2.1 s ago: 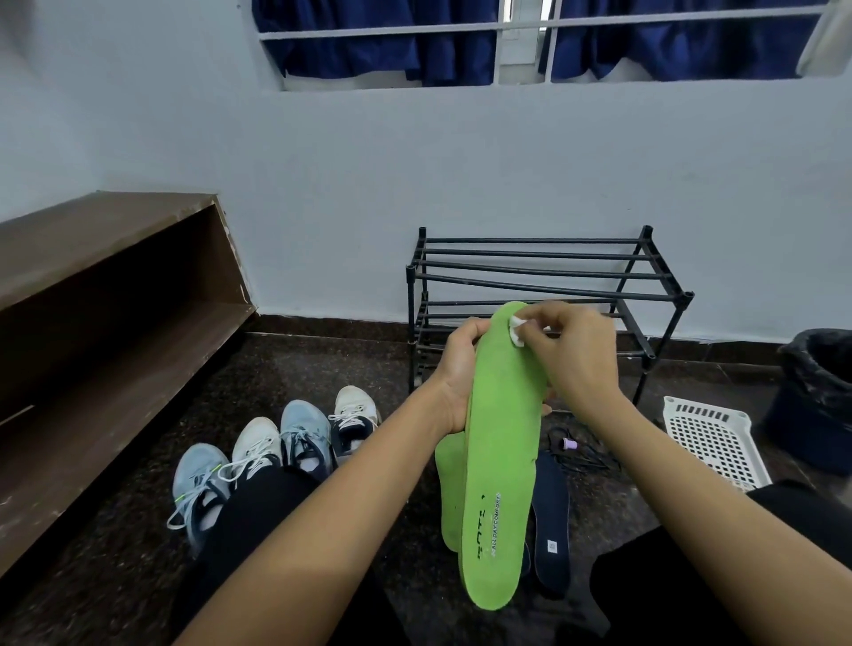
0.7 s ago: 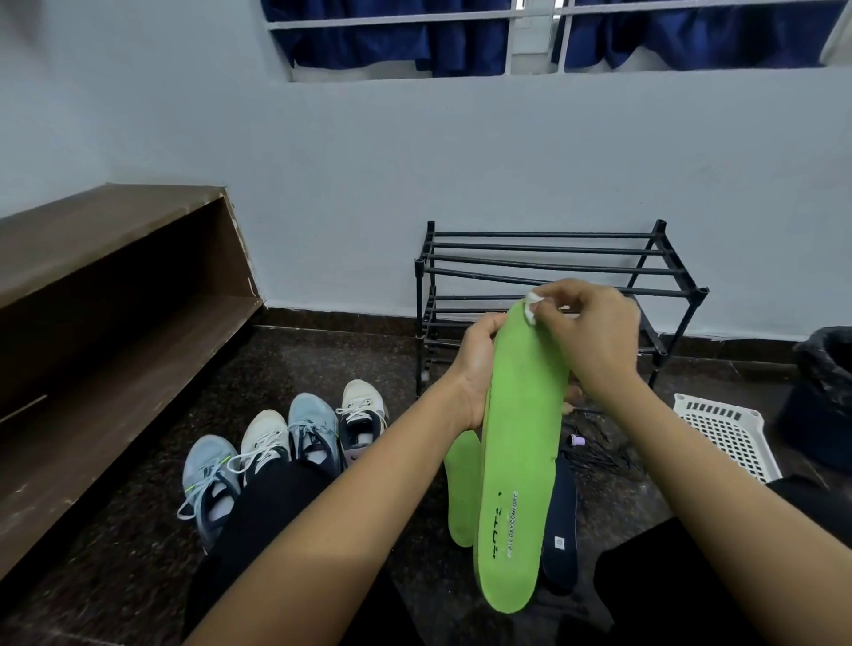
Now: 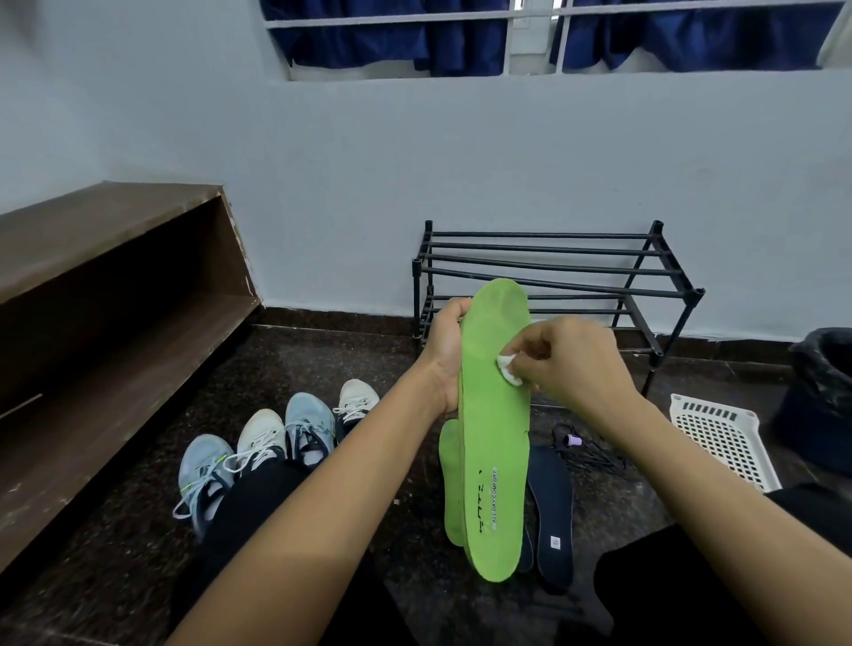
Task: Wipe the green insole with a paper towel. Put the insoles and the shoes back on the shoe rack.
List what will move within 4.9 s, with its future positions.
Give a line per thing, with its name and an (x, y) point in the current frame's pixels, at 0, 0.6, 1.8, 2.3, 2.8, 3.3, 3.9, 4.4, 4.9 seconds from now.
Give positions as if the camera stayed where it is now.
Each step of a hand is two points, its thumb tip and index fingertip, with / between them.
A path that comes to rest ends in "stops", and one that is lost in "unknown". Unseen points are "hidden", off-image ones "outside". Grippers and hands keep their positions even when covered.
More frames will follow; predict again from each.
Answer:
green insole with black lettering: (494, 429) (493, 430) (459, 486) (416, 494) (440, 513) (433, 493) (426, 463) stops
white paper towel wad: (507, 369) (483, 386) (494, 383) (440, 451) (452, 499) (443, 485) (428, 478) (485, 447) (654, 368)
left hand: (478, 307)/(496, 331) (477, 310)/(495, 336) (457, 362)/(504, 397) (390, 394)/(417, 412) (392, 443)/(416, 451) (401, 480)/(408, 478) (404, 480)/(408, 477) (441, 437)/(446, 437) (590, 355)/(598, 360)
right hand: (504, 359)/(508, 364) (479, 375)/(473, 372) (495, 373)/(492, 372) (440, 455)/(438, 448) (451, 502)/(454, 503) (442, 486)/(446, 488) (428, 478)/(429, 476) (486, 449)/(490, 448) (656, 359)/(663, 370)

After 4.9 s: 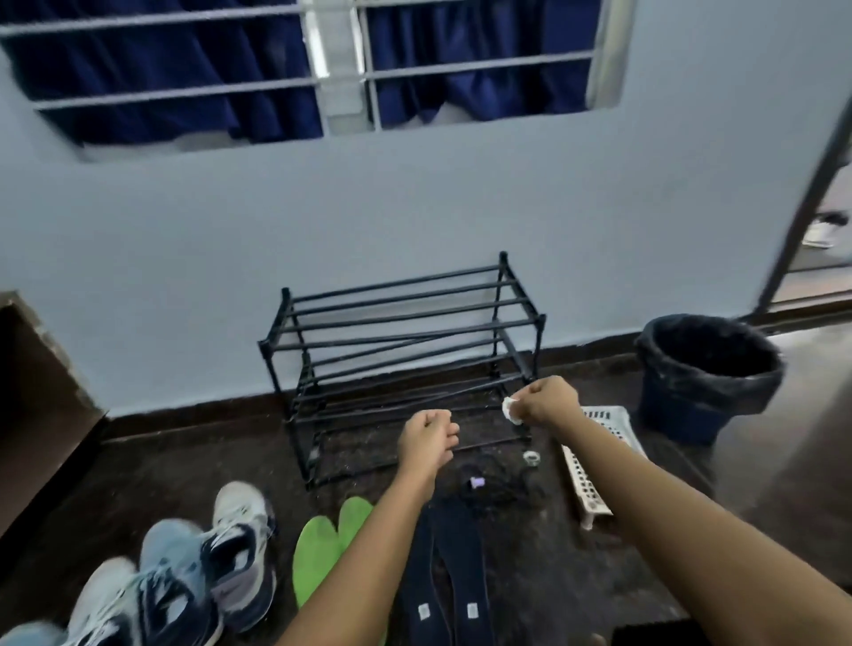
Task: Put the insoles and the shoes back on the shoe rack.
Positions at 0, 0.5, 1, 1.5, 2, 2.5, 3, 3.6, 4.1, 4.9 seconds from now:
white paper towel wad: (510, 409) (697, 370) (731, 356) hidden hidden hidden hidden hidden hidden hidden
navy insole: (421, 579) (421, 579) (421, 579) (421, 579) (421, 579) (414, 551) (419, 569) (436, 400) (439, 373) (436, 364)
navy insole: (465, 573) (465, 573) (465, 573) (465, 573) (465, 573) (464, 562) (461, 562) (472, 397) (480, 362) (467, 345)
left hand: (444, 414)/(453, 417) (616, 369)/(622, 373) (649, 387)/(656, 388) (642, 395)/(644, 398) (524, 434)/(529, 436) (419, 573)/(407, 574) (406, 565)/(403, 567) (425, 403)/(428, 397) (428, 371)/(427, 371) (408, 359)/(404, 360)
right hand: (509, 400)/(519, 408) (698, 363)/(705, 376) (774, 363)/(742, 379) (714, 359)/(715, 360) (542, 439)/(545, 449) (467, 558)/(485, 551) (477, 560)/(479, 552) (488, 389)/(486, 390) (492, 350)/(489, 350) (468, 358)/(469, 354)

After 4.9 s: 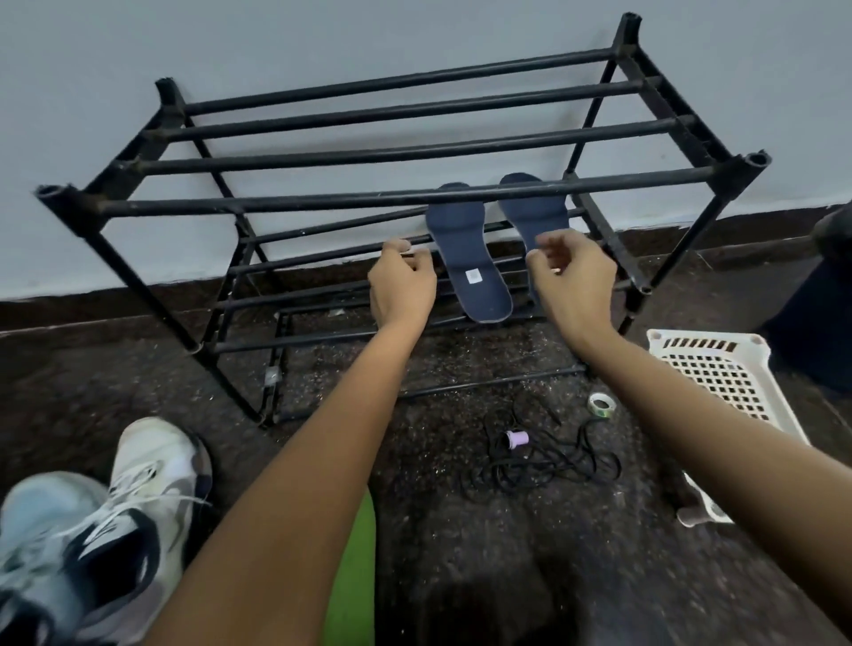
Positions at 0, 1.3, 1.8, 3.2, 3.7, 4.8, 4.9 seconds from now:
green insole with black lettering: hidden (240, 573) (255, 324) (265, 278) (257, 277) (251, 290) (251, 290)
green insole: (354, 579) (307, 566) (318, 340) (312, 272) (312, 273) (296, 288) (296, 288)
navy insole: (537, 224) (519, 263) stops
left hand: (417, 245)/(409, 246) (248, 579)/(243, 570) (311, 361)/(273, 331) (268, 317)/(249, 286) (261, 315)/(237, 282) outside outside
right hand: (540, 250)/(539, 241) (357, 569)/(348, 555) (338, 370)/(380, 335) (309, 318)/(346, 282) (310, 314)/(354, 275) (133, 623)/(134, 578) (143, 610)/(135, 586)

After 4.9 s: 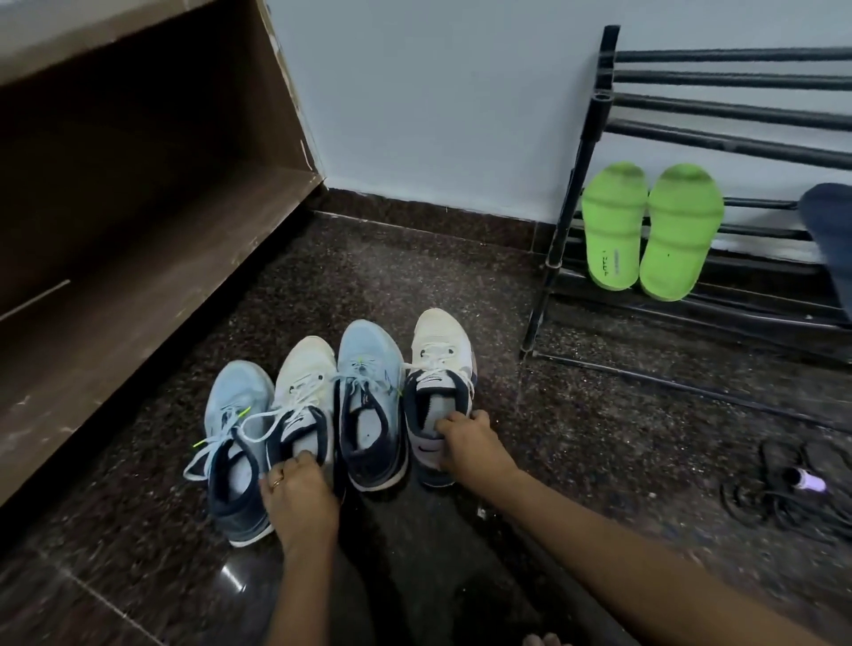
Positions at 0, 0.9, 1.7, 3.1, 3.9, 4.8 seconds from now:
white and navy sneaker: (304, 405) hidden outside (738, 19) (695, 33) (695, 33)
white and navy sneaker: (439, 389) outside outside (832, 44) (815, 64) (815, 64)
light blue sneaker: (237, 449) hidden hidden hidden (228, 439) (310, 353)
light blue sneaker: (370, 405) (370, 405) (370, 405) (370, 405) (366, 398) (393, 311)
left hand: (326, 500)/(310, 486) outside outside (773, 24)/outside (286, 464)/(255, 431) (347, 429)/(336, 410)
right hand: (447, 446)/(437, 427) outside outside outside (366, 455)/(361, 410) (387, 387)/(388, 368)

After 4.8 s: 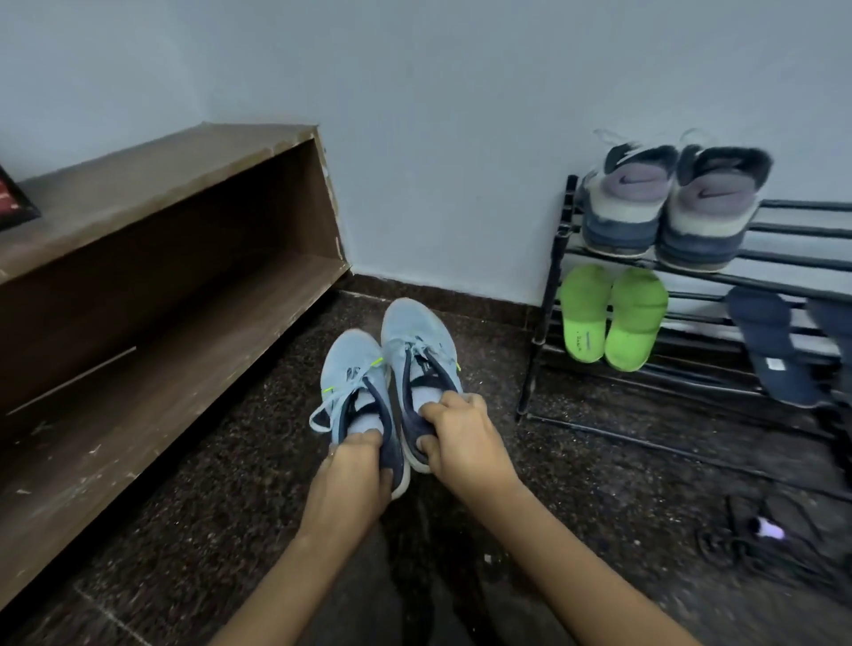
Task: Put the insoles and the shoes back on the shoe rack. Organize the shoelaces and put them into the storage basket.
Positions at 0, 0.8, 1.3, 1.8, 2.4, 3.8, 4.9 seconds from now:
light blue sneaker: (359, 404) outside outside outside outside stops
light blue sneaker: (422, 373) outside outside outside outside stops
black shoelace: (769, 549) (769, 549) (769, 549) (769, 549) (769, 549) (741, 544) (777, 384)
left hand: (389, 460)/(381, 446) outside outside outside outside (798, 521)/(813, 517) outside
right hand: (422, 426)/(422, 414) outside outside outside outside (829, 485)/(840, 495) outside

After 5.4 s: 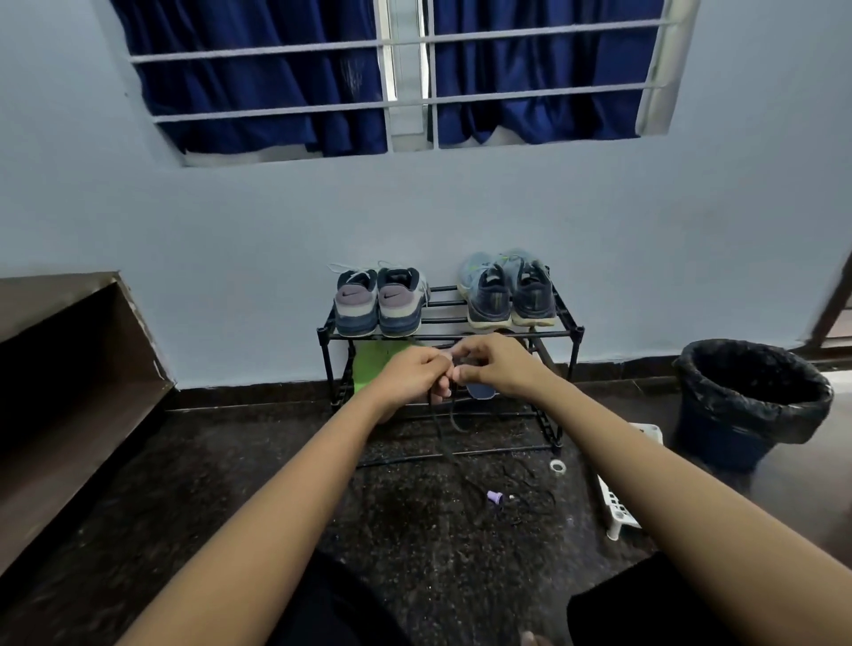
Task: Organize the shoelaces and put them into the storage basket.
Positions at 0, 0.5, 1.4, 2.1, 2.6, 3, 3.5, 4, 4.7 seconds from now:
black shoelace: (442, 406) (455, 374) (435, 398) (435, 389) (428, 390) (453, 370) (442, 390) (440, 373) (436, 370)
left hand: (447, 358)/(455, 376) (443, 365)/(446, 381) (444, 355)/(454, 362) (445, 352)/(453, 355) (439, 348)/(448, 351) (439, 347)/(449, 351) (442, 340)/(454, 344) (446, 338)/(459, 343) (442, 332)/(452, 337)
right hand: (451, 377)/(446, 364) (477, 396)/(486, 397) (465, 398)/(466, 388) (441, 362)/(434, 354) (438, 360)/(425, 352) (455, 377)/(452, 368) (455, 382)/(451, 371) (452, 383)/(456, 379) (445, 356)/(439, 351)

